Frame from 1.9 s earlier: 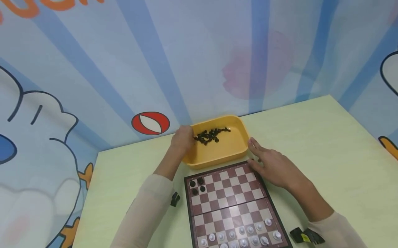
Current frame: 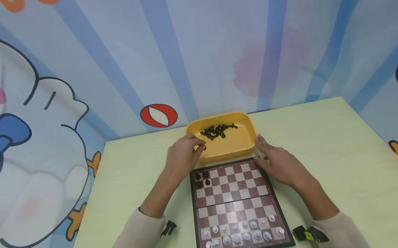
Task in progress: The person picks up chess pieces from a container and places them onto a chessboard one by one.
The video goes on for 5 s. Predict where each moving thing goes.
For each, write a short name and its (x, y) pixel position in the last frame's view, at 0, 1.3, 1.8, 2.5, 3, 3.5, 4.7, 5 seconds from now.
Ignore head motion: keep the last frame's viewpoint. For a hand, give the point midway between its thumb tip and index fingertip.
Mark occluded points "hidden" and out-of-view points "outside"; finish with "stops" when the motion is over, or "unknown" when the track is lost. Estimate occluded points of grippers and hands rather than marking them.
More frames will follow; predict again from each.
black chess pawn: (204, 147) (212, 173) (214, 178) (214, 182) stops
left hand: (204, 144) (212, 168) (214, 174) (215, 177) (215, 177) (213, 177) (207, 165) (205, 160)

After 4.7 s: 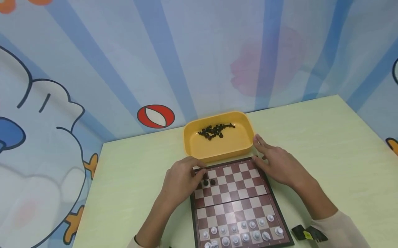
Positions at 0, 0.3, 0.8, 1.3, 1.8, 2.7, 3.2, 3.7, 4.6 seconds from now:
left hand: (205, 165) (203, 161) (199, 153) (198, 145) (200, 138) (209, 133) (210, 135) (207, 136) (206, 136)

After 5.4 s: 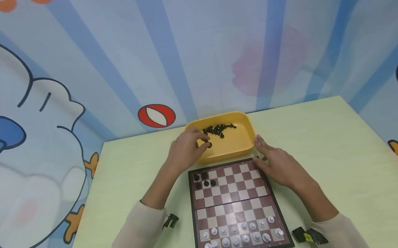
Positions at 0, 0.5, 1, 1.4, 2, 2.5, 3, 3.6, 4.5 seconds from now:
black chess bishop: (208, 144) (208, 147) (206, 154) (207, 159) (210, 166) (213, 173) stops
left hand: (208, 142) (208, 144) (207, 149) (207, 154) (208, 163) (211, 168) (211, 169) (211, 169) (212, 159)

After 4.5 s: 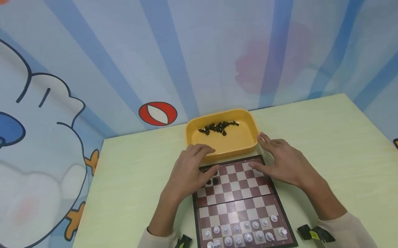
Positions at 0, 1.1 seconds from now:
left hand: (215, 157) (210, 132)

